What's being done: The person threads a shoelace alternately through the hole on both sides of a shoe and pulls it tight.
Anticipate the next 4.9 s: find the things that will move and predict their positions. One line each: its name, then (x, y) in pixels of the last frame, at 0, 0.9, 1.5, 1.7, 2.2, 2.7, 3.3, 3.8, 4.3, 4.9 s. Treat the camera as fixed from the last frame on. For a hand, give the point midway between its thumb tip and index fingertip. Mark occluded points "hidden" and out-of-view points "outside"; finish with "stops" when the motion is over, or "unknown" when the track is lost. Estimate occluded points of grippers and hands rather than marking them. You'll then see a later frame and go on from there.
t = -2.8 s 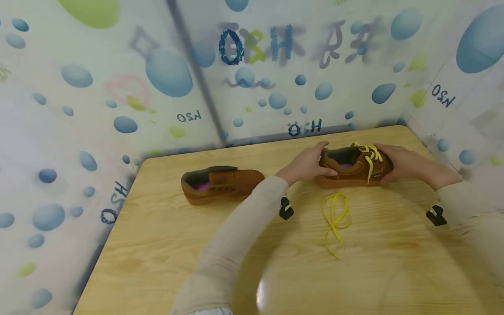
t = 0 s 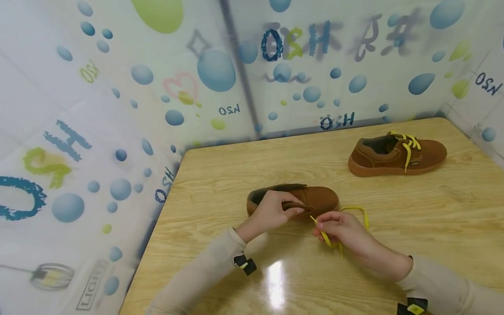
brown shoe with purple insole patch: (294, 202) (296, 205) (297, 210) (297, 216) stops
yellow shoelace: (335, 240) (332, 243) (328, 247) (325, 246) (324, 240) (315, 224) (312, 214) (310, 208) (313, 216) (312, 215)
left hand: (301, 209) (303, 214) (304, 216) (307, 213) (306, 209) (294, 156) (291, 137) (285, 117) (299, 126) (300, 141)
right hand: (312, 223) (311, 226) (311, 231) (309, 231) (312, 227) (317, 228) (316, 233) (316, 238) (318, 170) (302, 144)

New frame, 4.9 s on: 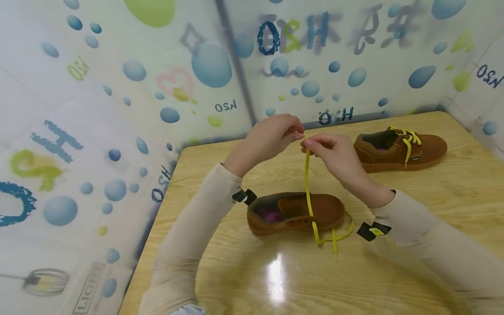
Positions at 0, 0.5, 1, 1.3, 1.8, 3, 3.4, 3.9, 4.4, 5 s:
left hand: (298, 139) (301, 194) (299, 187) (299, 187) (299, 187) (292, 173) (287, 161) (280, 145) (273, 130) (273, 125)
right hand: (301, 142) (324, 138) (305, 189) (303, 195) (302, 197) (306, 191) (306, 187) (306, 188) (306, 190) (304, 200)

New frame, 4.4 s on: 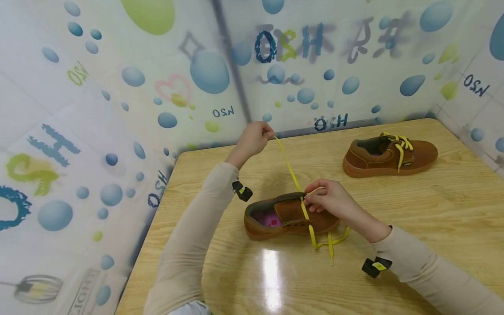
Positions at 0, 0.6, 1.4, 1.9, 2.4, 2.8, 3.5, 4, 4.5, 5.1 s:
left hand: (270, 134) (270, 130) (272, 131) (277, 132) (283, 153) (296, 194) (297, 177) (293, 151) (287, 129) (282, 120)
right hand: (303, 194) (301, 204) (301, 200) (295, 190) (296, 186) (299, 183) (309, 209) (310, 236) (309, 241) (324, 282)

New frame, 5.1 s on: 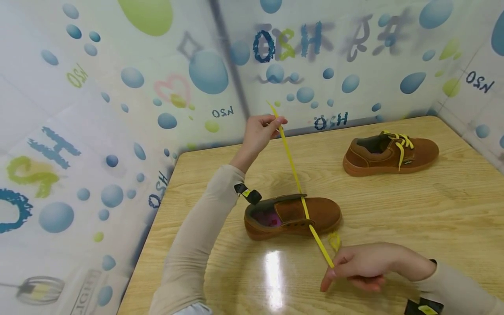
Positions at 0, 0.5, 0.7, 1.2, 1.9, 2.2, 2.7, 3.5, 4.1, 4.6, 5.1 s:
yellow shoelace: (306, 208) (305, 209) (306, 208) (305, 209) (313, 236) (310, 232) (308, 221) (309, 226) (307, 212) (307, 209) (307, 219)
left hand: (281, 120) (280, 116) (281, 115) (301, 127) (316, 211) (302, 223) (297, 223) (296, 221) (295, 217) (296, 220) (279, 214)
right hand: (324, 281) (325, 270) (323, 263) (305, 171) (303, 205) (308, 224) (305, 248) (305, 231) (305, 227) (301, 228) (301, 226)

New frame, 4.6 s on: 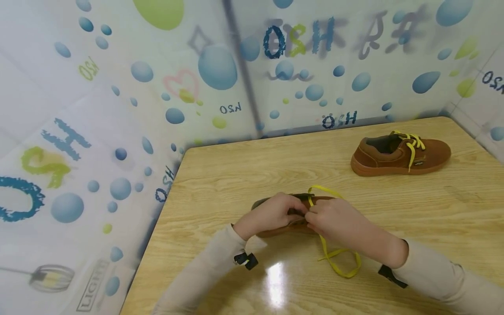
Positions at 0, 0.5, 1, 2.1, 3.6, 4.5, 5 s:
left hand: (303, 218) (286, 212) (276, 205) (262, 193) (233, 182) (223, 175) (234, 182)
right hand: (309, 227) (308, 225) (307, 216) (307, 198) (309, 214) stops

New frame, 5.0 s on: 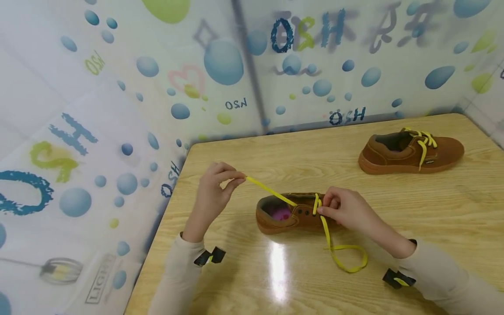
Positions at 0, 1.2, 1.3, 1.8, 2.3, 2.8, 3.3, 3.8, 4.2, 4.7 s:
yellow shoelace: (317, 207) (327, 218) (331, 218) (341, 208) (357, 188) (359, 177) (345, 198) (339, 194) (329, 192) (330, 191)
left hand: (240, 179) (296, 196) (298, 198) (296, 198) (296, 198) (299, 200) stops
right hand: (318, 211) (332, 219) (338, 215) (367, 193) (392, 160) (386, 137) (340, 140) (315, 146) (309, 147) (311, 147)

